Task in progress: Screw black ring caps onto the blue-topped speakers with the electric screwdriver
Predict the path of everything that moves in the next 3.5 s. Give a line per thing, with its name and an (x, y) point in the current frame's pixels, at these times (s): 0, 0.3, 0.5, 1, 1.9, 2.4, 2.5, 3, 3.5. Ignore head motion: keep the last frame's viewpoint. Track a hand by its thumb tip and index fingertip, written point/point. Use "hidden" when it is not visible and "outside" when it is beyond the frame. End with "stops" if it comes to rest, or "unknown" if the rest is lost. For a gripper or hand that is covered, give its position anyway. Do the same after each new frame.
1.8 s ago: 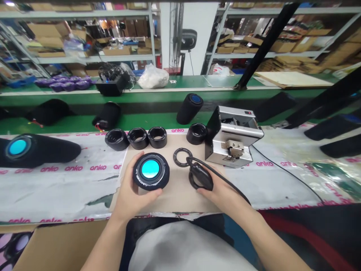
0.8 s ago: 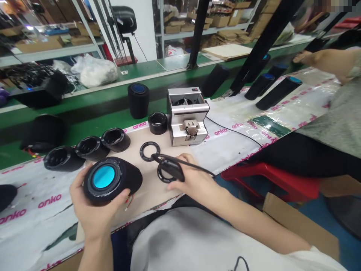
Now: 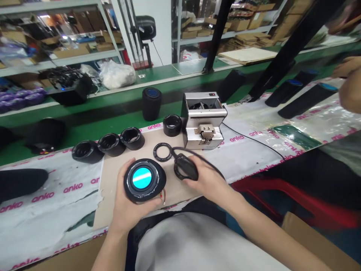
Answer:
black electric screwdriver: (187, 167) (206, 157) (184, 164) (186, 159) (186, 162) (182, 161) (180, 162) (278, 103) (309, 59)
blue-topped black speaker: (144, 181) (159, 175) (165, 177) (164, 173) (165, 173) (165, 174) (163, 175) (164, 175) (188, 155)
black ring cap: (182, 170) (183, 166) (166, 178) (164, 173) (163, 173) (163, 175) (162, 176) (164, 174) (190, 154)
left hand: (161, 191)/(133, 158) (174, 189)/(145, 154) (184, 191)/(154, 153) (182, 189)/(149, 151) (184, 190)/(152, 151) (182, 190)/(153, 153) (183, 198)/(148, 152) (179, 189)/(156, 155) (202, 170)/(181, 139)
right hand: (186, 178)/(183, 160) (190, 183)/(188, 153) (182, 190)/(164, 160) (177, 191)/(168, 151) (176, 189)/(167, 154) (171, 191)/(168, 150) (173, 190)/(167, 153) (250, 104)/(261, 94) (281, 51)/(266, 79)

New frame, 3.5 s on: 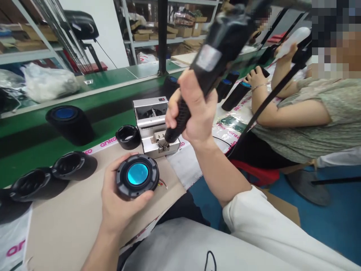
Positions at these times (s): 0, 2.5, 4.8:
black electric screwdriver: (204, 72) (156, 62) hidden

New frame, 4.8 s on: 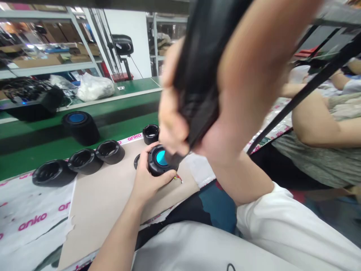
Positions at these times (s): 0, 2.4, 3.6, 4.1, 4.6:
black electric screwdriver: (200, 72) hidden (167, 154) (139, 160) (144, 161)
blue-topped black speaker: (162, 160) (166, 168) hidden hidden hidden
blue-topped black speaker: (81, 127) (81, 127) (81, 127) (81, 127) (13, 135)
black ring cap: (161, 159) (167, 166) hidden hidden hidden
left hand: (176, 169)/(159, 149) (179, 191)/(159, 149) (47, 115)/outside (70, 138)/(9, 121) (50, 145)/outside

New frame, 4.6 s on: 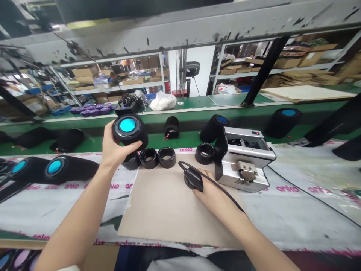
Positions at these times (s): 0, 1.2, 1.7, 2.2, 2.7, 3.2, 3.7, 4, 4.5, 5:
black electric screwdriver: (193, 178) (256, 195) (200, 181) (232, 209) (231, 189) (223, 190) (213, 184) (223, 184) outside (329, 140)
blue-topped black speaker: (130, 132) (190, 202) (189, 203) (196, 199) (196, 198) (195, 199) (194, 199) (194, 200) (203, 194) (202, 194)
black ring cap: (191, 181) (224, 195) (195, 204) (197, 199) (198, 197) (196, 198) (197, 198) (196, 199) (205, 192) (203, 192)
left hand: (141, 143)/(121, 122) (204, 231)/(186, 181) (194, 233)/(188, 178) (202, 225)/(176, 173) (202, 224)/(179, 168) (201, 227)/(181, 170) (203, 231)/(181, 172) (211, 222)/(190, 177) (217, 211)/(198, 166) (214, 211)/(196, 168)
right hand: (198, 188)/(193, 172) (232, 216)/(229, 175) (214, 215)/(186, 176) (202, 240)/(213, 184) (211, 224)/(208, 174) (208, 218)/(203, 172) (211, 216)/(194, 168) (216, 215)/(203, 169) outside (298, 138)/(285, 146)

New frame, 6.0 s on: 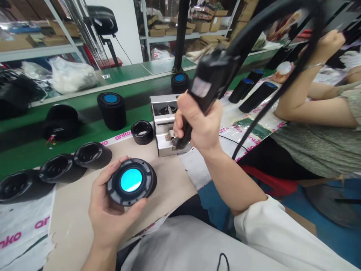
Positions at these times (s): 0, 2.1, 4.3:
black electric screwdriver: (201, 94) (217, 66) hidden
left hand: (148, 194)/(118, 163) (147, 188)/(122, 157) (146, 191)/(117, 156)

